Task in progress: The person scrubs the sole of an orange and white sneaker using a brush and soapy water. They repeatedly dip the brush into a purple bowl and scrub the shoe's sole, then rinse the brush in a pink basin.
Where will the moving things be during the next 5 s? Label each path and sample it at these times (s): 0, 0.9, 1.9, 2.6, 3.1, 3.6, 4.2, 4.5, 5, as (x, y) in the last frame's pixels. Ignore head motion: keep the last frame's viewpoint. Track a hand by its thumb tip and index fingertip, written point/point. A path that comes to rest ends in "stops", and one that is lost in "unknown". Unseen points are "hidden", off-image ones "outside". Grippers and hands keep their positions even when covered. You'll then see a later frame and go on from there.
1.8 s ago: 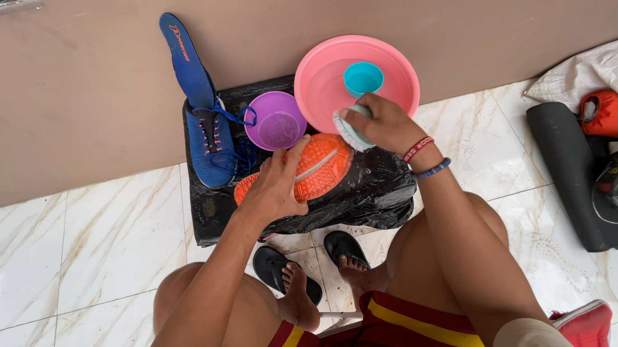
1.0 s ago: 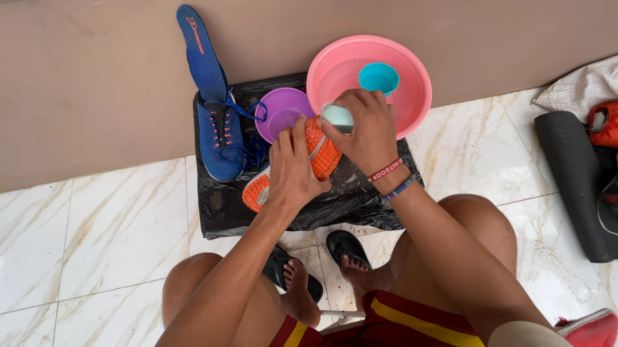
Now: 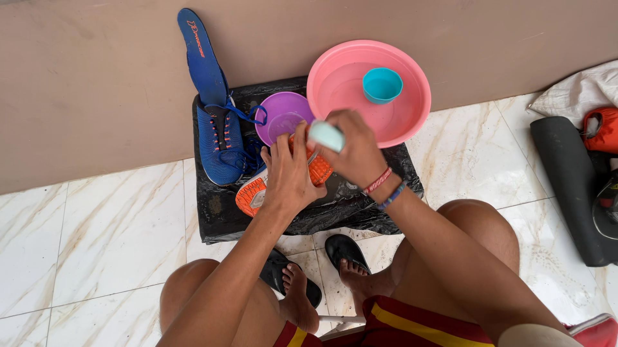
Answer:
blue sneaker with orange and white sole: (292, 175) (300, 168) (299, 164) (299, 163) (301, 164) (310, 147) (311, 150) (305, 151) (310, 156)
mint green scrub brush: (325, 136) (347, 114) (342, 120) (341, 128) (348, 112) (370, 112) (347, 126) (342, 127) (352, 117)
left hand: (318, 187)/(304, 122) (321, 190)/(314, 125) (321, 186)/(308, 120) (321, 186)/(308, 120) (321, 189)/(314, 124) (331, 181)/(293, 107) (330, 170)/(298, 105) (318, 160)/(295, 99) (336, 158)/(303, 113)
right hand: (312, 143)/(325, 126) (334, 115)/(352, 103) (328, 120)/(346, 111) (327, 132)/(342, 119) (335, 111)/(353, 106) (361, 105)/(373, 103) (337, 114)/(347, 113) (336, 116)/(343, 115) (353, 105)/(354, 108)

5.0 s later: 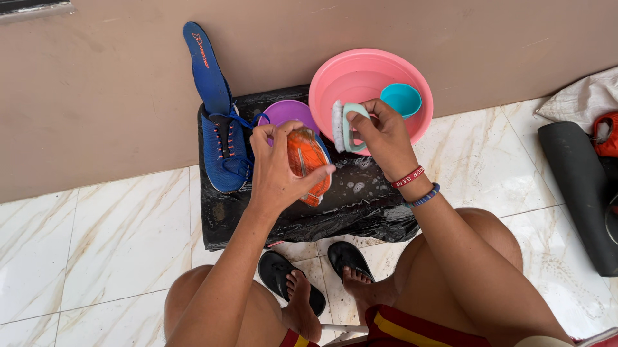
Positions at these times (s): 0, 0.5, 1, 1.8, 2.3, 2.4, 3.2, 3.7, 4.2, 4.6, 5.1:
blue sneaker with orange and white sole: (308, 166) (302, 169) (303, 169) (305, 190) (306, 175) (304, 183) (305, 174) (304, 173) (299, 165) (293, 168) (284, 167)
mint green scrub brush: (351, 126) (353, 121) (338, 133) (317, 161) (329, 135) (316, 160) (324, 143) (322, 145) (303, 169) (304, 157) (318, 109)
left hand: (334, 168)/(301, 124) (295, 142)/(299, 127) (295, 145)/(297, 121) (298, 164)/(310, 125) (292, 163)/(309, 136) (292, 163)/(308, 133) (286, 163)/(305, 135) (284, 152)/(303, 126) (275, 153)/(295, 127) (271, 153)/(288, 128) (242, 147)/(268, 130)
right hand: (351, 115)/(353, 118) (354, 111)/(357, 114) (336, 128)/(340, 119) (300, 176)/(313, 146) (318, 141)/(337, 118) (304, 173)/(317, 145) (312, 152)/(331, 132) (310, 155)/(326, 134) (290, 184)/(306, 156) (295, 169)/(307, 146) (309, 114)/(326, 102)

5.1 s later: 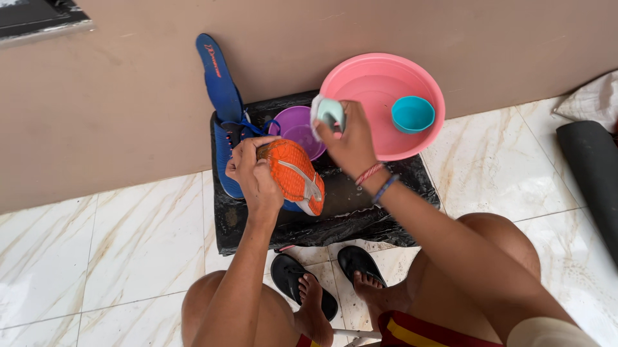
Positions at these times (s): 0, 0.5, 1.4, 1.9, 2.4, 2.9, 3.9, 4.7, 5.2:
blue sneaker with orange and white sole: (295, 175) (278, 175) (272, 180) (275, 177) (278, 176) (283, 177) (288, 179) (289, 177) (292, 176)
mint green scrub brush: (327, 116) (292, 142) (283, 163) (297, 174) (301, 174) (300, 170) (296, 170) (311, 173) (312, 176)
left hand: (254, 157)/(279, 139) (237, 163)/(255, 142) (240, 162)/(257, 140) (249, 162)/(268, 144) (253, 164)/(274, 148) (256, 161)/(279, 146) (258, 162)/(284, 143) (266, 170)/(286, 141) (271, 167)/(288, 141)
right hand: (319, 121)/(336, 109) (296, 151)/(294, 134) (276, 174)/(280, 149) (288, 183)/(295, 160) (294, 182)/(301, 164) (295, 163)/(300, 169) (291, 160)/(295, 169) (303, 163)/(310, 175) (305, 166)/(310, 178)

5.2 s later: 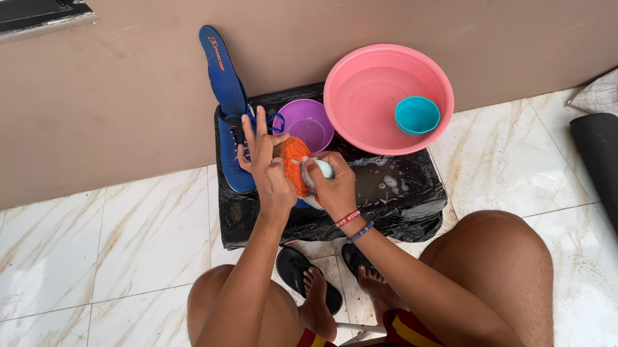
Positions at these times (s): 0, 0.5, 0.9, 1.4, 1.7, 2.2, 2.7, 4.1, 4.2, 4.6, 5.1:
blue sneaker with orange and white sole: (296, 171) (297, 172) (291, 172) (289, 171) (292, 156) (291, 155) (296, 174) (306, 171) stops
mint green scrub brush: (317, 171) (320, 176) (313, 179) (310, 181) (300, 169) (299, 171) (299, 163) (319, 155) (314, 151) (327, 162) (328, 169)
left hand: (274, 162)/(292, 135) (267, 165)/(276, 114) (261, 164)/(281, 125) (254, 158)/(278, 140) (275, 159)/(292, 141) (272, 160)/(289, 143) (283, 157)/(289, 145) (273, 172)/(293, 139) (271, 174)/(292, 139) (279, 172)/(297, 141) (276, 169)/(292, 141)
right hand: (309, 161)/(315, 173) (315, 166)/(320, 179) (307, 167)/(315, 182) (304, 171)/(309, 182) (293, 155)/(296, 168) (289, 159)/(293, 169) (289, 155)/(296, 160) (312, 144)/(316, 155) (307, 139)/(312, 149) (322, 151)/(324, 160) (321, 160)/(324, 169)

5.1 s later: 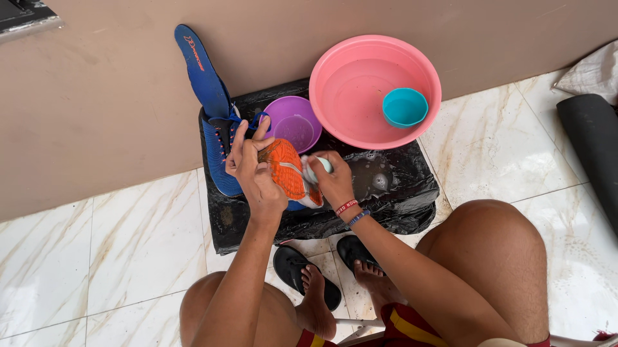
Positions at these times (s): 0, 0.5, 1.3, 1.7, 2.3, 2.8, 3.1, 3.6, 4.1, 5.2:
blue sneaker with orange and white sole: (290, 173) (289, 175) (284, 177) (286, 174) (280, 174) (277, 160) (282, 171) (279, 168) (292, 185) (292, 187)
mint green scrub brush: (317, 168) (321, 173) (296, 164) (315, 172) (298, 167) (283, 174) (304, 169) (295, 170) (287, 155) (285, 165)
left hand: (259, 174)/(276, 142) (249, 177)/(271, 143) (250, 177)/(270, 143) (256, 176)/(276, 141) (248, 174)/(271, 143) (247, 163)/(268, 142) (244, 169)/(268, 139) (252, 171)/(275, 137) (264, 173)/(277, 153) (264, 160)/(279, 135)
right hand: (309, 158)/(313, 168) (318, 164)/(321, 175) (286, 150)/(291, 161) (312, 162)/(313, 175) (290, 154)/(295, 164) (270, 167)/(281, 173) (296, 158)/(303, 168) (285, 160)/(292, 168) (269, 150)/(284, 151) (269, 170)/(283, 166)

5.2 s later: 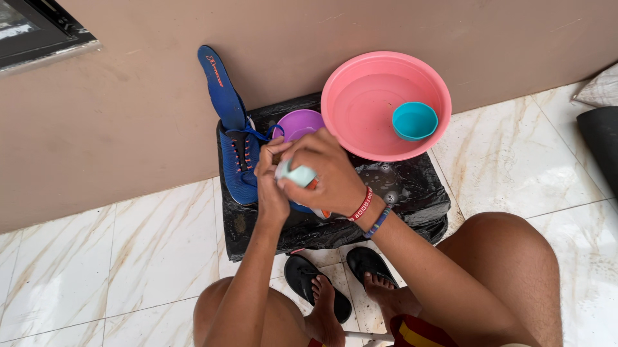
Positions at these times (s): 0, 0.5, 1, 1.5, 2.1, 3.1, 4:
blue sneaker with orange and white sole: (302, 195) (294, 185) (285, 180) (291, 184) (299, 192) (310, 193) (310, 188)
mint green scrub brush: (295, 173) (294, 134) (294, 146) (294, 120) (291, 171) (302, 178) (312, 149)
left hand: (276, 169)/(291, 146) (251, 179)/(272, 160) (240, 176)/(259, 157) (246, 166)/(275, 152) (266, 163)/(287, 147) (276, 160)/(296, 143) (273, 159)/(297, 147)
right hand: (280, 178)/(293, 174) (285, 134)/(294, 128) (290, 154)/(293, 138) (289, 112)/(297, 111) (279, 183)/(286, 171) (290, 191)/(300, 175) (299, 157)/(316, 145)

